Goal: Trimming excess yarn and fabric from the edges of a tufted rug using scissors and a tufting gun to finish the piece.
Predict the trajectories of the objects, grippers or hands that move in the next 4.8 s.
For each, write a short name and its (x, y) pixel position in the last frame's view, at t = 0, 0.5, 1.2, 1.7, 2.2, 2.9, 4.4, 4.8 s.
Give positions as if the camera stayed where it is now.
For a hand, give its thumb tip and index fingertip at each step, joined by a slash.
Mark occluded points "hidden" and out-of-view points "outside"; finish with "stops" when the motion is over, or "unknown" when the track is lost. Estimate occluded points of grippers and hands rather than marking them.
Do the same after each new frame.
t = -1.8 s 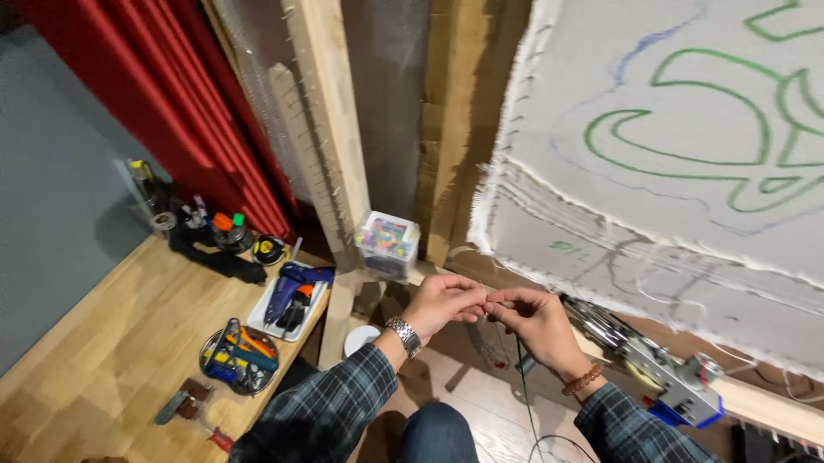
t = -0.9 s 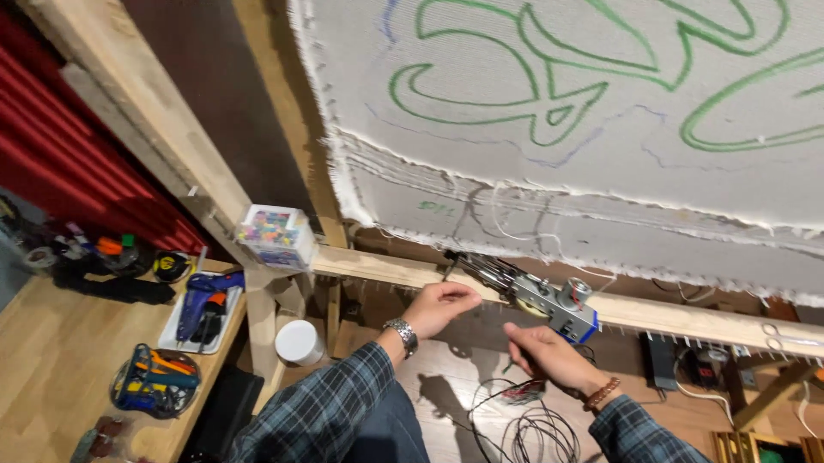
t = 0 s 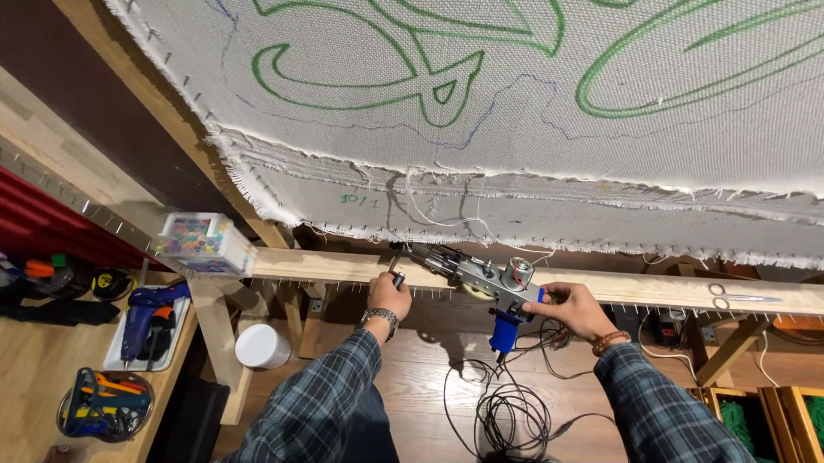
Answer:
silver and blue tufting gun: (484, 279) (495, 311) (535, 370) (523, 433) (522, 434) outside outside outside
left hand: (405, 286)/(396, 283) (418, 317)/(396, 311) (424, 368)/(415, 356) (404, 418)/(411, 449) (411, 424)/(414, 423) (460, 442)/(463, 455) outside/(434, 448) outside
right hand: (524, 313)/(538, 298) (543, 351)/(552, 325) outside/(658, 410) outside/(643, 462) outside outside outside outside

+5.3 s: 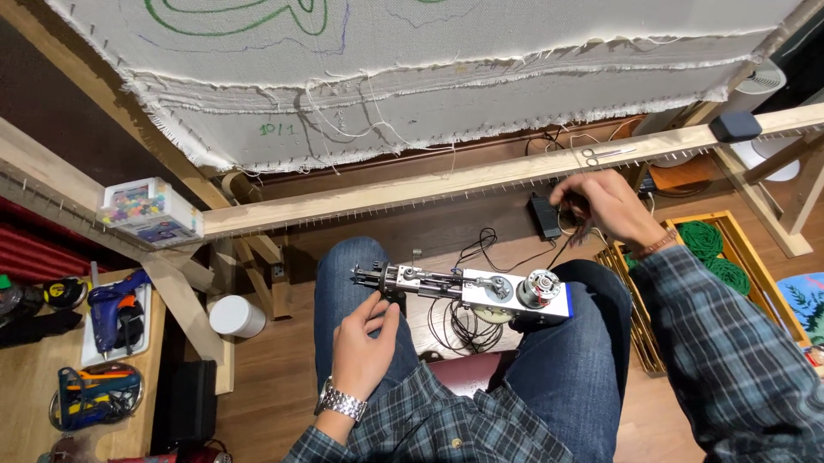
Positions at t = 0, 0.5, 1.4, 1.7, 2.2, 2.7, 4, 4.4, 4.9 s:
silver and blue tufting gun: (478, 288) (445, 293) stops
green yarn strand: (570, 231) (467, 240) (409, 188) (408, 197) (409, 215) (412, 219) (402, 251) (403, 253) (392, 255)
wire threader with red tassel: (578, 234) (449, 233) (389, 194) (402, 197) (405, 215) hidden (396, 253) (395, 253) hidden
left hand: (396, 308)/(377, 292) (402, 205)/(398, 173) (381, 189)/(377, 168) (401, 202)/(406, 193) (404, 222)/(406, 215) (407, 224)/(409, 227) (392, 265)/(395, 250) (386, 257)/(390, 256) (313, 247)/(333, 243)
right hand: (581, 178)/(554, 205) (431, 194)/(414, 220) (416, 190)/(391, 151) (415, 203)/(398, 166) (413, 221)/(406, 214) (415, 222)/(409, 217) (413, 258)/(400, 252) (407, 256)/(400, 237) (384, 236)/(378, 232)

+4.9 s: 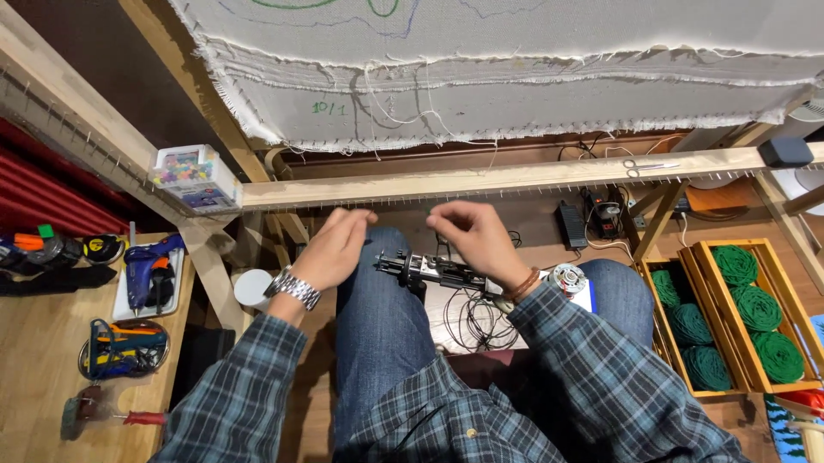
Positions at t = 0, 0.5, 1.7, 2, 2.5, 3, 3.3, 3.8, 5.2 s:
silver and blue tufting gun: (482, 283) (471, 281) (487, 267) (471, 268) stops
green yarn strand: (438, 240) (426, 202) (382, 254) (393, 246) (429, 228) (410, 232) (415, 232) stops
left hand: (362, 224)/(378, 223) (367, 274)/(372, 266) (374, 265)/(378, 250) (376, 251)/(389, 236) (401, 243)/(406, 236) (405, 240)/(411, 217) (405, 241)/(413, 221) (411, 242)/(413, 238) (407, 236)/(411, 233)
right hand: (432, 221)/(426, 216) (423, 206)/(436, 192) (391, 258)/(401, 259) (395, 249)/(407, 248) (429, 222)/(412, 211) (408, 235)/(405, 228) (418, 231)/(412, 231) (420, 233)/(416, 229) (424, 234)/(416, 229)

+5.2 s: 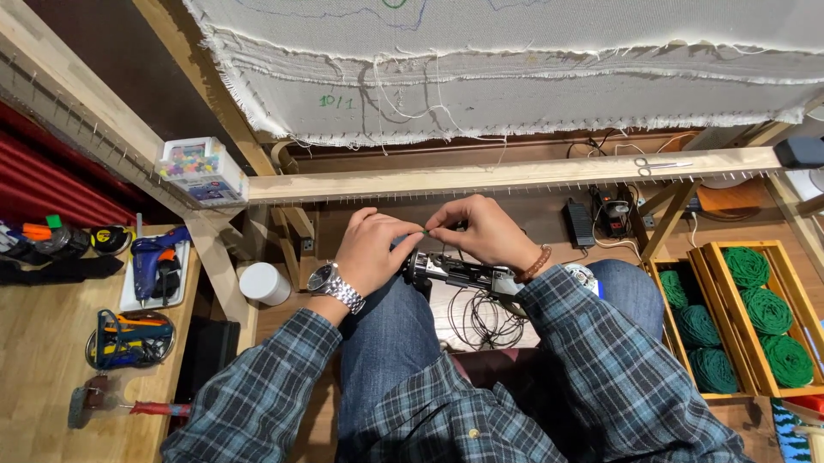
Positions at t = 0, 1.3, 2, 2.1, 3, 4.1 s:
green yarn strand: (427, 231) (395, 258) (380, 258) (378, 259) (440, 256) (440, 256)
wire threader with red tassel: hidden hidden hidden hidden (420, 145) (439, 143)
left hand: (415, 236)/(420, 232) (371, 265)/(377, 260) (309, 278)/(314, 273) (295, 274)/(301, 270) (383, 199)/(382, 181) (380, 210)/(384, 206)
right hand: (433, 234)/(425, 228) (406, 254)/(405, 257) (402, 254)/(394, 246) (402, 252)/(394, 242) (404, 131)/(406, 126) (418, 94)/(432, 76)

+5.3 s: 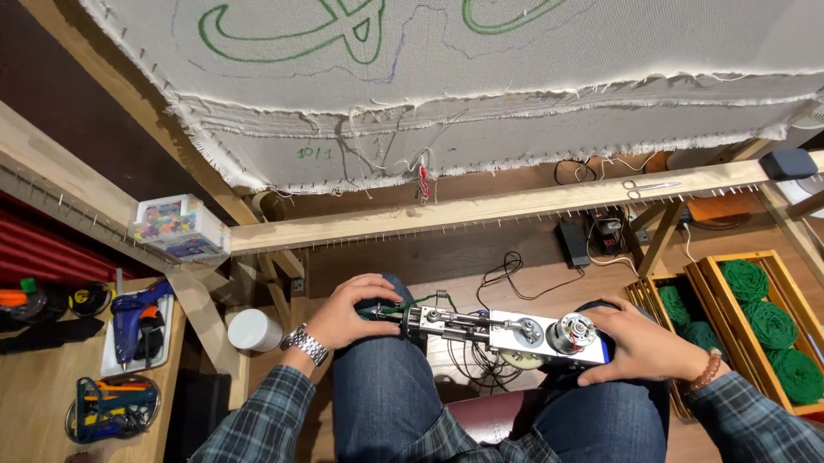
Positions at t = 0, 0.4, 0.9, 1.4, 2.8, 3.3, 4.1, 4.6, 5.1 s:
silver and blue tufting gun: (505, 332) (514, 332) (527, 305) (501, 259) (543, 221) (520, 199) stops
green yarn strand: (431, 297) (431, 297) (451, 258) (399, 216) (485, 189) hidden hidden hidden hidden
left hand: (397, 331)/(400, 303) (408, 332)/(411, 303) (415, 294)/(417, 280) (383, 258)/(381, 239) (473, 210)/(466, 213) (459, 196)/(445, 203) (457, 204)/(440, 203) (457, 217)/(441, 206) (465, 209)/(441, 199)
right hand: (581, 385)/(569, 329) (585, 387)/(580, 334) (599, 361)/(586, 321) (593, 316)/(600, 256) (596, 248)/(609, 227) (567, 210)/(577, 192) (561, 195)/(572, 183) (562, 196)/(575, 182) (631, 189)/(635, 198)

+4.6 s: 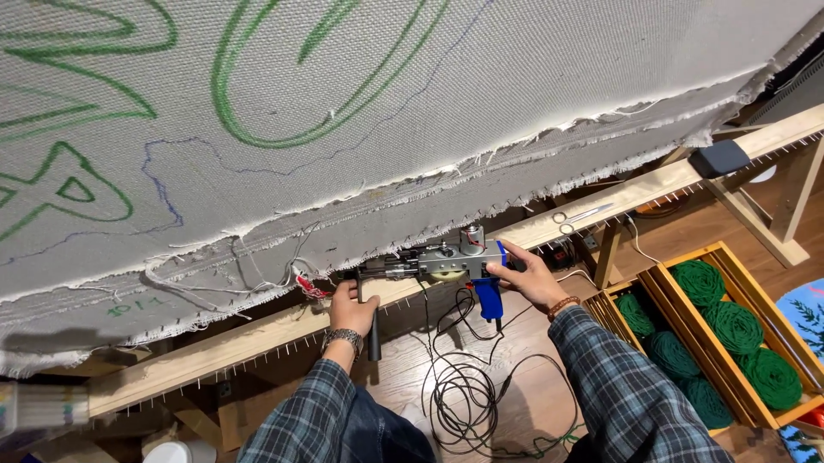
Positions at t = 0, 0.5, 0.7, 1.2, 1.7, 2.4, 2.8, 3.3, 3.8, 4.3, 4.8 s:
small metal scissors: (577, 217) (577, 217) (577, 217) (579, 216) (598, 227) (506, 251) (379, 293) (331, 263) (327, 259) (298, 277) (341, 285)
loose white thread: (224, 292) (224, 292) (224, 292) (224, 292) (224, 292) (266, 266) (249, 282) (249, 297) (246, 311) (226, 309) (183, 316)
left hand: (378, 300)/(358, 286) (380, 296)/(353, 286) (377, 293)/(364, 285) (381, 293)/(380, 294) (339, 280)/(340, 285) (271, 293)/(268, 290) (243, 307)/(241, 299) (243, 312)/(244, 299) (234, 314)/(235, 302) (197, 293)/(183, 281) (132, 304)/(132, 297)
right hand: (487, 265)/(501, 238) (566, 227)/(573, 233) (576, 220)/(587, 238) (571, 230)/(573, 230) (599, 230)/(593, 227) (504, 280)/(490, 281) (407, 334)/(387, 321) (336, 291)/(381, 300) (345, 294)/(360, 301) (303, 310)/(349, 311) (352, 308)/(377, 309)

